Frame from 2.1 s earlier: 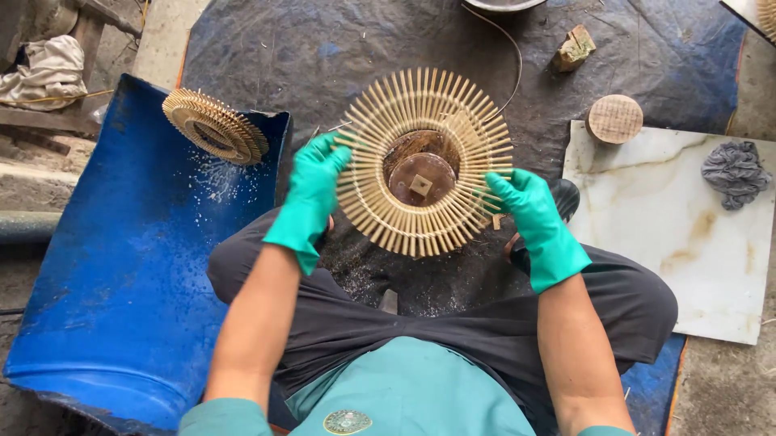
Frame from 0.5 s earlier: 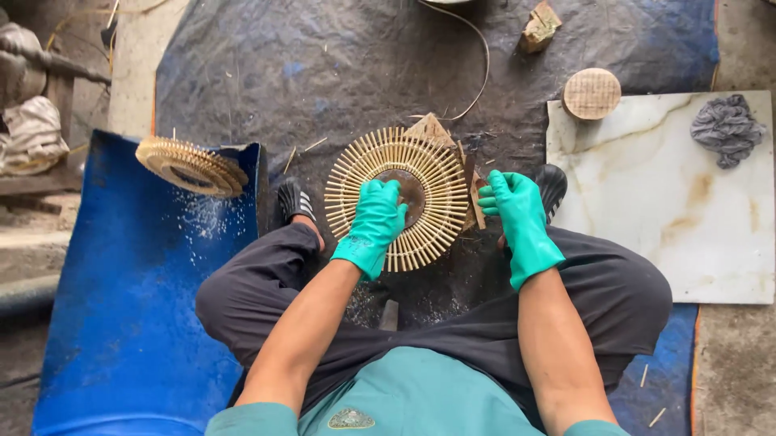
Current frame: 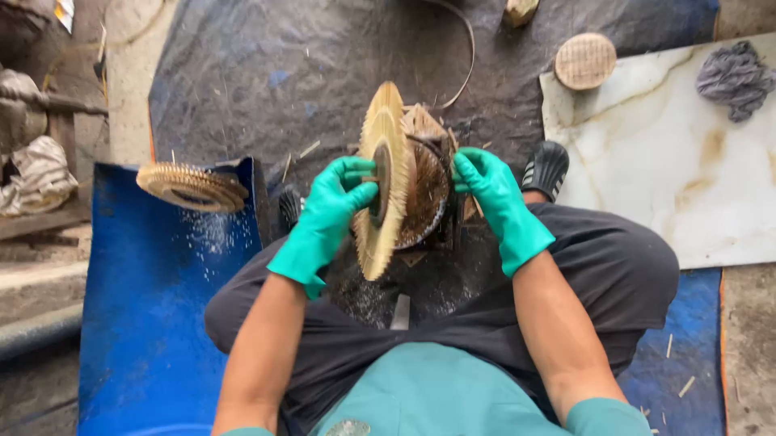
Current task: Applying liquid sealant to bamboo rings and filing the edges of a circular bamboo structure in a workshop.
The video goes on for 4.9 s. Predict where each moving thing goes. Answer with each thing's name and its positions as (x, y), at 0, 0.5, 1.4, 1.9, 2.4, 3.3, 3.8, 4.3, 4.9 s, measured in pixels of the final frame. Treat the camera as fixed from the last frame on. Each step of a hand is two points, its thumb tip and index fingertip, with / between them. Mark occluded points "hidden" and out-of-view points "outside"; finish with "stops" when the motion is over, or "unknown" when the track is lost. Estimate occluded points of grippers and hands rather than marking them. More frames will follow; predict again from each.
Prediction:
spoked bamboo ring: (383, 182) (390, 188) (391, 191) (391, 187) (395, 188) (395, 188) (391, 191) (392, 187) (398, 188)
brown wooden disc with square peg: (382, 182) (390, 192) stops
left hand: (375, 186)/(370, 166) (289, 180)/(325, 181) (379, 184)/(345, 148) (388, 190)/(354, 146) (388, 183)/(364, 132) (349, 172)/(332, 158) (387, 189)/(356, 147) (384, 189)/(352, 149) (378, 180)/(352, 153)
right hand: (463, 162)/(458, 160) (454, 164)/(446, 165) (424, 159)/(443, 165) (397, 142)/(420, 142) (420, 151)/(443, 162) (451, 169)/(466, 183) (397, 147)/(421, 145) (427, 130)/(455, 143) (461, 135)/(475, 158)

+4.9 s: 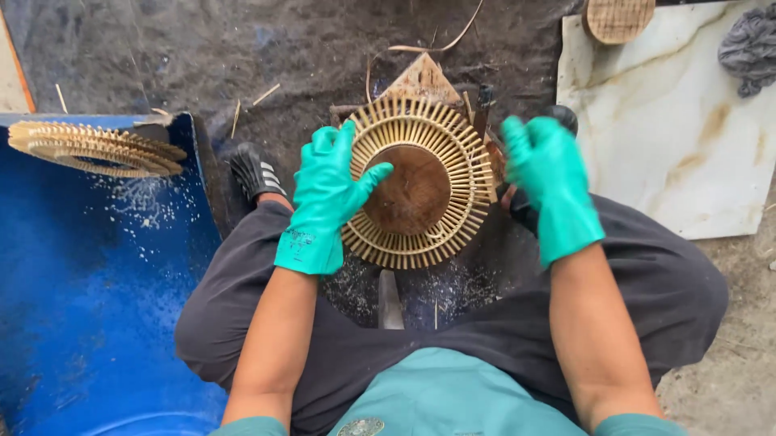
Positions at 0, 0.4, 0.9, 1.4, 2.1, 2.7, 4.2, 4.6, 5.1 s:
spoked bamboo ring: (412, 183) (411, 178) (416, 177) (412, 171) (408, 166) (402, 162) (546, 178) (446, 183) (410, 190)
brown wooden disc with square peg: (406, 189) (412, 183) (409, 181) (408, 177) (406, 172) (404, 168) (534, 180) (437, 185) (407, 187)
left hand: (387, 171)/(349, 130) (409, 181)/(383, 107) (378, 168)/(358, 124) (372, 158)/(345, 119) (383, 181)/(333, 128) (363, 175)/(311, 149) (549, 226)/(547, 175) (441, 198)/(430, 169) (442, 217)/(419, 147)
right hand: (504, 121)/(515, 152) (446, 125)/(470, 134) (519, 91)/(525, 113) (471, 135)/(490, 154) (464, 165)/(491, 175) (459, 188)/(485, 201) (541, 149)/(512, 154) (475, 200)/(478, 212) (464, 211)/(468, 220)

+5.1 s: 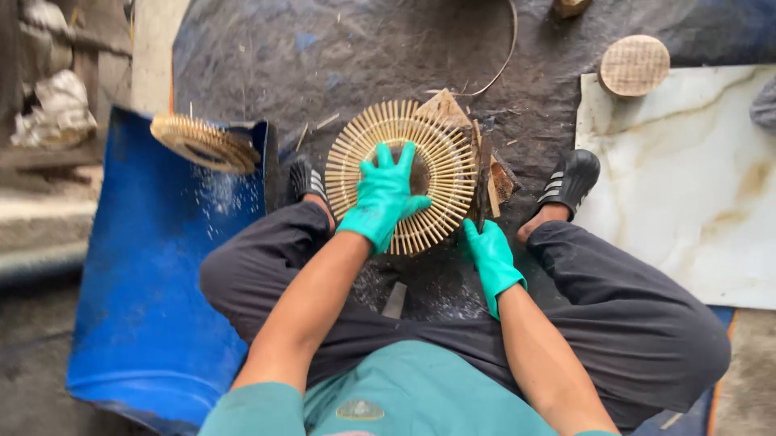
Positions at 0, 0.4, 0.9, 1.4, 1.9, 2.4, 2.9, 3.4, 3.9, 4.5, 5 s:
long dark metal file: (483, 194) (516, 187) (599, 242) (496, 276) (492, 270) stops
left hand: (426, 206)/(411, 144) (420, 216)/(419, 156) (422, 210)/(403, 144) (424, 211)/(414, 144) (419, 220)/(422, 147) (426, 211)/(427, 154) (421, 216)/(421, 146) (422, 210)/(422, 152) (426, 211)/(404, 148) (420, 212)/(415, 153) (421, 212)/(416, 157)
right hand: (462, 220)/(467, 232) (500, 224)/(491, 223) (545, 258)/(586, 224) (491, 263)/(502, 240) (489, 260)/(496, 238) (488, 258)/(493, 236) (493, 257)/(500, 234) stops

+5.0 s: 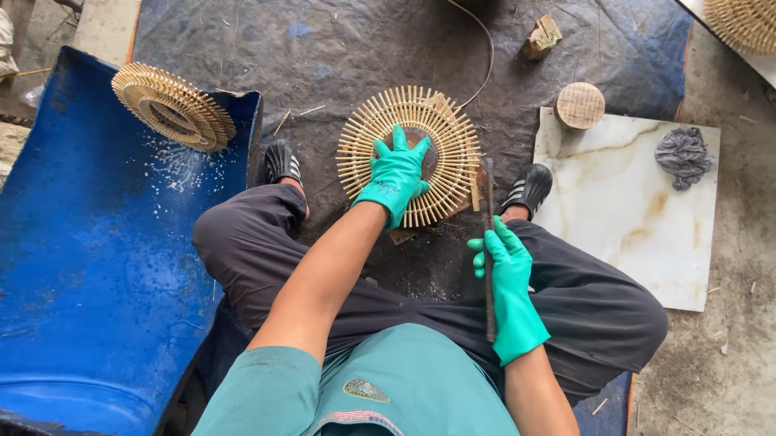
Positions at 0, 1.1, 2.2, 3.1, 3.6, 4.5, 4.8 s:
long dark metal file: (490, 248) (486, 248) (493, 249) (483, 276) (483, 262) stops
left hand: (426, 190)/(426, 139) (423, 191)/(407, 132) (421, 187)/(406, 139) (424, 185)/(400, 136) (413, 178)/(405, 136) (425, 191)/(415, 139) (430, 186)/(417, 141)
right hand: (490, 235)/(493, 219) (485, 235)/(486, 220) (493, 233)/(495, 218) (481, 259)/(484, 243) (483, 245)/(484, 228) (490, 241)/(494, 224) (485, 243)/(484, 227)

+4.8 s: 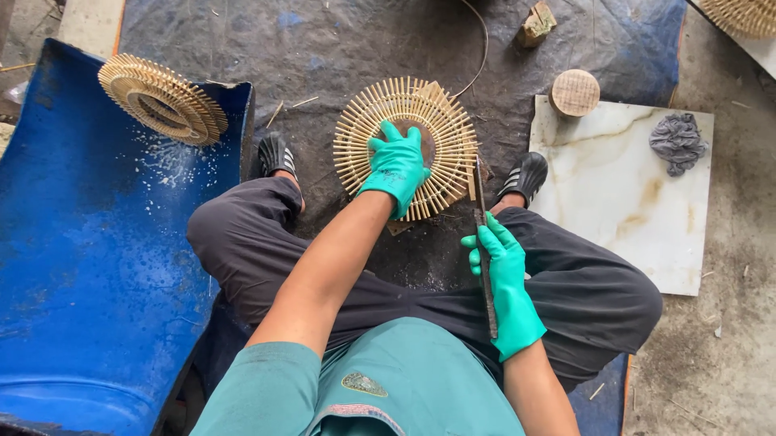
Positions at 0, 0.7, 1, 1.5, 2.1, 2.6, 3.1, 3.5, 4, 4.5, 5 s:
left hand: (428, 174)/(413, 129) (420, 179)/(396, 127) (424, 178)/(398, 130) (415, 183)/(403, 130) (414, 178)/(406, 131) (406, 177)/(409, 133) (416, 181)/(412, 137) (407, 179)/(393, 129) (405, 178)/(398, 129) (406, 184)/(403, 130) (410, 180)/(405, 129)

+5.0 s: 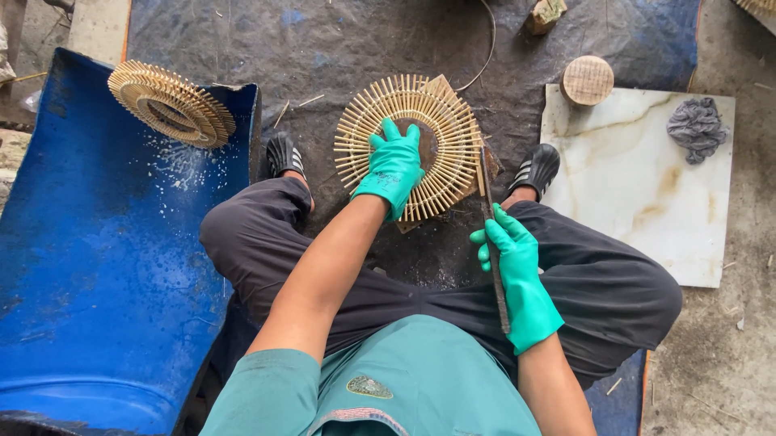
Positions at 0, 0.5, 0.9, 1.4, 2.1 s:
left hand: (418, 177)/(412, 126) (405, 178)/(418, 127) (402, 181)/(421, 130) (407, 178)/(423, 135) (416, 170)/(413, 128)

